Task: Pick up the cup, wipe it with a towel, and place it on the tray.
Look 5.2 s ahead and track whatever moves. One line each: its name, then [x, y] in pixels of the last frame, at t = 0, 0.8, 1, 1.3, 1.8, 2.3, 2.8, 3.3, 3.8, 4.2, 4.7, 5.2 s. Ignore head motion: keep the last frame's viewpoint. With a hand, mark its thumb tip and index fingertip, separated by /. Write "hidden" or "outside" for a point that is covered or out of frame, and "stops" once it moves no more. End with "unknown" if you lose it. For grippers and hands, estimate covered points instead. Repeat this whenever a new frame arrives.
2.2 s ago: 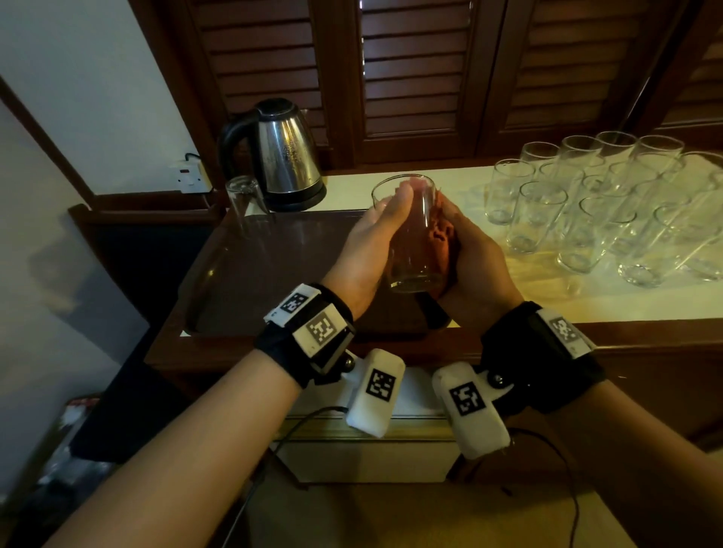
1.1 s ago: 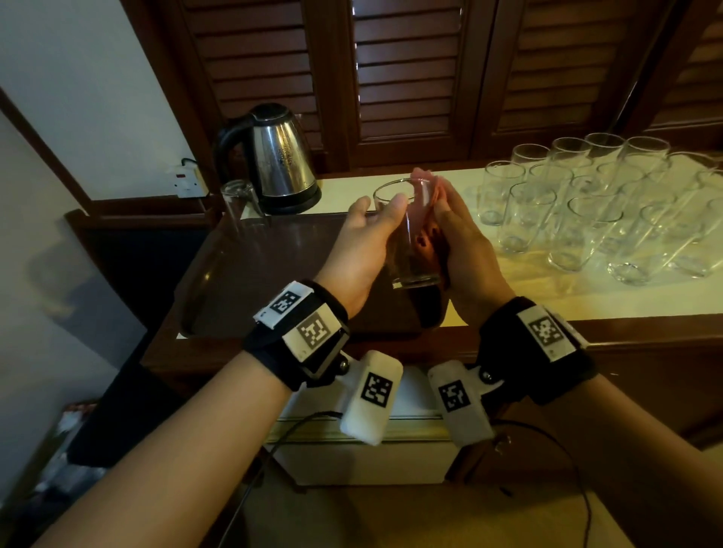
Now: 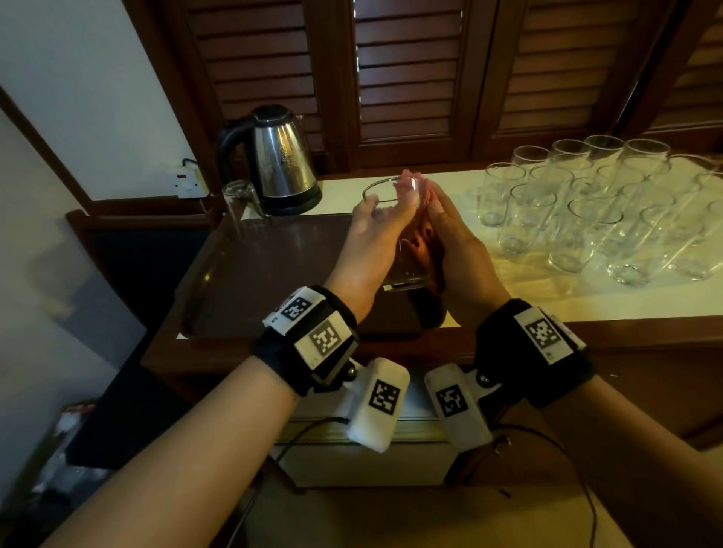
clear drinking glass: [400, 234] [400, 233] [402, 233] [396, 233] [392, 235] [391, 240] [397, 242] [396, 235] [397, 241] [396, 244] [398, 252] [405, 248]
red towel: [420, 233] [420, 230] [423, 234] [418, 229] [414, 231] [413, 237] [421, 242] [420, 233] [420, 243] [419, 243] [421, 252] [428, 250]
left hand: [415, 193]/[382, 197] [410, 201]/[364, 195] [406, 188]/[403, 206] [410, 195]/[370, 196] [404, 194]/[366, 193] [412, 199]/[375, 203] [419, 205]/[403, 212] [421, 194]/[386, 199] [410, 196]/[399, 210] [411, 200]/[410, 217] [409, 208]/[404, 217] [404, 207]/[422, 223]
right hand: [429, 199]/[404, 180] [427, 193]/[408, 171] [433, 199]/[402, 187] [424, 194]/[406, 171] [422, 199]/[401, 173] [419, 205]/[395, 185] [428, 210]/[401, 196] [427, 199]/[402, 180] [429, 209]/[401, 193] [426, 209]/[402, 195] [431, 219]/[401, 207] [443, 216]/[402, 214]

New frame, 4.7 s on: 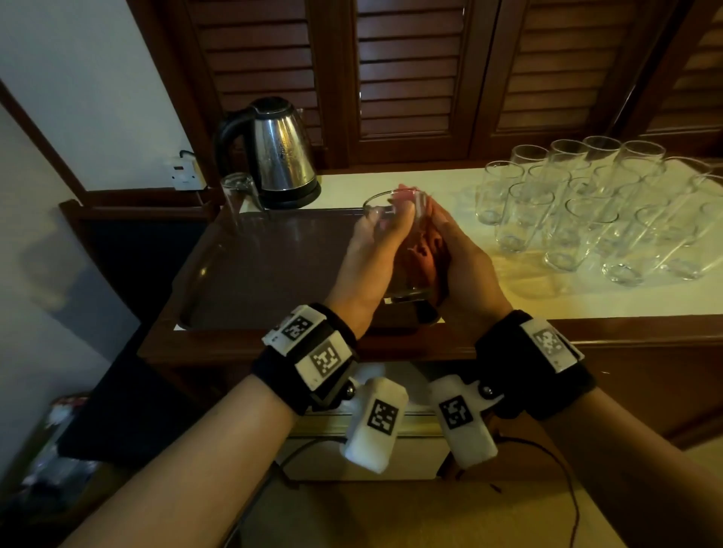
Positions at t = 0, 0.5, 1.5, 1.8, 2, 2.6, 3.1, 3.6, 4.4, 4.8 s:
clear drinking glass: [399, 246] [405, 242] [400, 234] [399, 234] [397, 235] [393, 235] [393, 241] [394, 241] [403, 221] [400, 225]
red towel: [421, 246] [428, 244] [422, 231] [420, 235] [417, 229] [415, 237] [414, 241] [416, 247] [435, 245] [422, 254]
left hand: [411, 202]/[404, 212] [406, 201]/[423, 218] [404, 191]/[382, 198] [401, 193]/[414, 208] [403, 191]/[387, 198] [407, 193]/[383, 197] [414, 199]/[408, 214] [433, 207]/[406, 206] [414, 237]/[387, 191] [419, 246]/[389, 193]
right hand: [433, 213]/[402, 201] [444, 211]/[404, 208] [432, 199]/[406, 187] [431, 200]/[397, 196] [428, 200]/[406, 183] [423, 203]/[397, 194] [424, 206]/[395, 196] [428, 212]/[390, 212] [440, 201]/[405, 197] [420, 219]/[395, 223]

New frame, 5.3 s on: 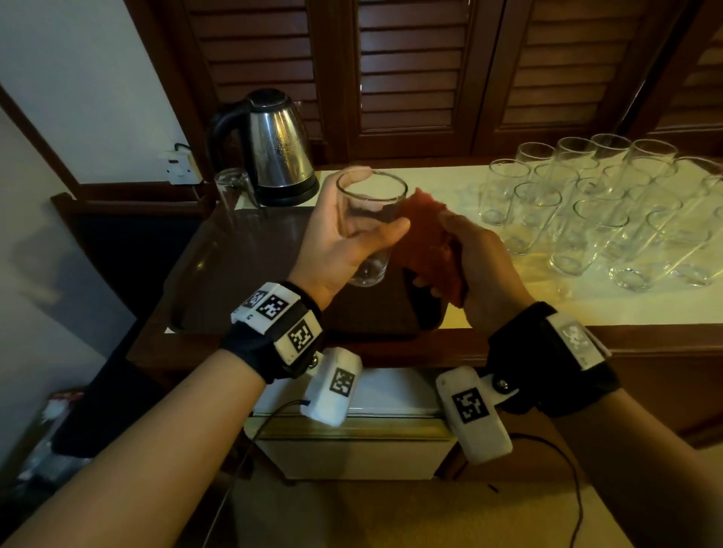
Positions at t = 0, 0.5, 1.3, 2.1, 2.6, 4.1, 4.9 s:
clear drinking glass: [368, 228] [342, 264] [345, 276] [354, 270] [380, 242] [370, 225] [361, 223]
red towel: [429, 245] [388, 252] [393, 270] [378, 276] [378, 250] [375, 231] [369, 229]
left hand: [402, 231]/[371, 180] [384, 281]/[385, 234] [388, 304]/[402, 250] [383, 294]/[398, 242] [380, 283]/[375, 212] [376, 262]/[360, 194] [358, 237]/[354, 218]
right hand: [443, 212]/[422, 222] [388, 278]/[372, 242] [405, 278]/[384, 253] [379, 288]/[372, 249] [397, 235]/[387, 234] [395, 231]/[385, 229] [382, 234]/[378, 231]

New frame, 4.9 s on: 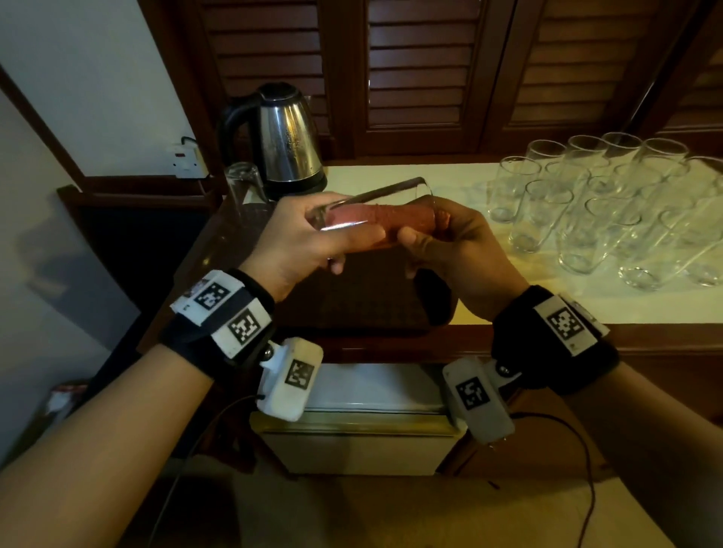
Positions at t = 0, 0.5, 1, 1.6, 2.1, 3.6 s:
left hand: [375, 230]/[369, 212] [376, 243]/[364, 198] [382, 248]/[367, 188] [395, 253]/[373, 185] [385, 235]/[370, 190] [372, 239]/[356, 197]
right hand: [398, 228]/[394, 225] [396, 230]/[390, 224] [399, 230]/[393, 225] [418, 221]/[405, 220] [414, 224]/[400, 216] [388, 232]/[381, 228]

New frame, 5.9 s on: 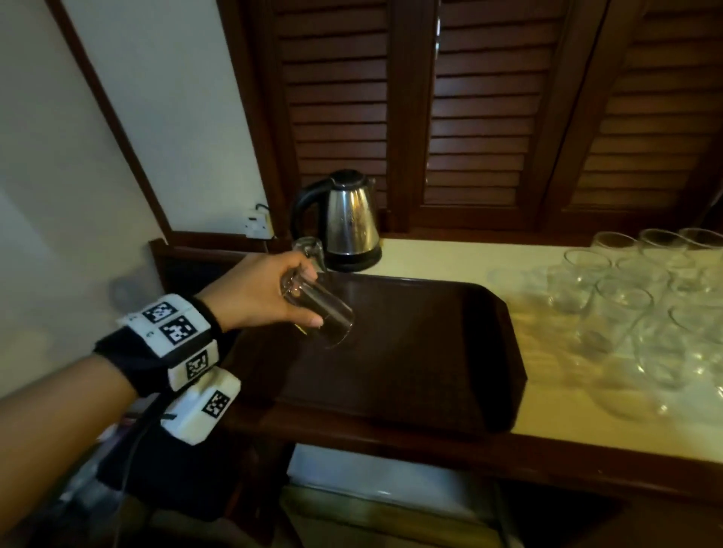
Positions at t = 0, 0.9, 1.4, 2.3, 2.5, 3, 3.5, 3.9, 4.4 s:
red towel: hidden hidden hidden hidden hidden [624, 359] [468, 318] [476, 326] [482, 318]
clear drinking glass: [610, 320] [610, 320] [610, 320] [610, 320] [583, 321] [490, 324] [427, 324] [440, 316] [447, 305]

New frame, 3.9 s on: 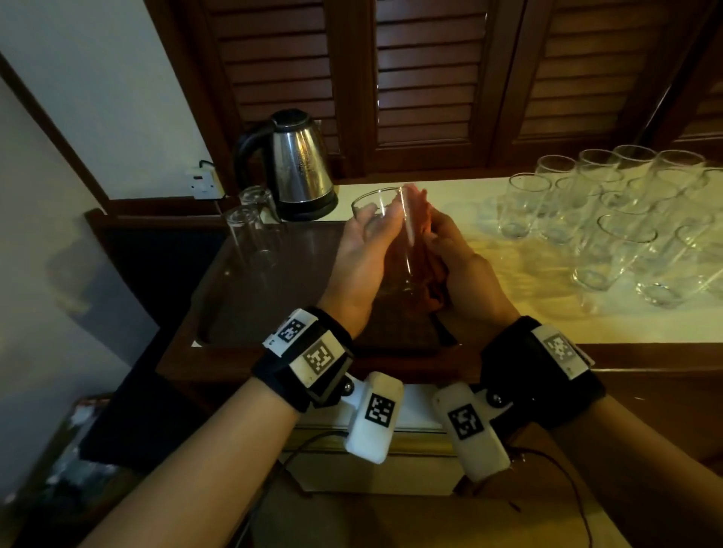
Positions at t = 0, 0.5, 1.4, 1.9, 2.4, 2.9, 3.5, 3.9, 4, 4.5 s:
red towel: [420, 246] [426, 239] [433, 233] [436, 229] [440, 226] [436, 233] [429, 240] [434, 239] [435, 243] [433, 246]
clear drinking glass: [386, 242] [393, 231] [411, 229] [414, 229] [416, 226] [410, 235] [405, 237] [405, 241] [413, 240] [415, 245]
left hand: [403, 203]/[388, 210] [411, 201]/[367, 197] [421, 202]/[390, 199] [414, 200]/[392, 196] [422, 192]/[395, 189] [426, 202]/[386, 199] [419, 206]/[406, 213] [426, 214]/[397, 213] [422, 212]/[423, 219] [428, 207]/[424, 219]
right hand: [426, 228]/[405, 206] [433, 211]/[414, 186] [445, 201]/[429, 180] [445, 201]/[435, 173] [454, 187]/[435, 167] [450, 194]/[429, 178] [444, 202]/[415, 192] [439, 209]/[422, 189] [453, 210]/[415, 206] [457, 214]/[414, 210]

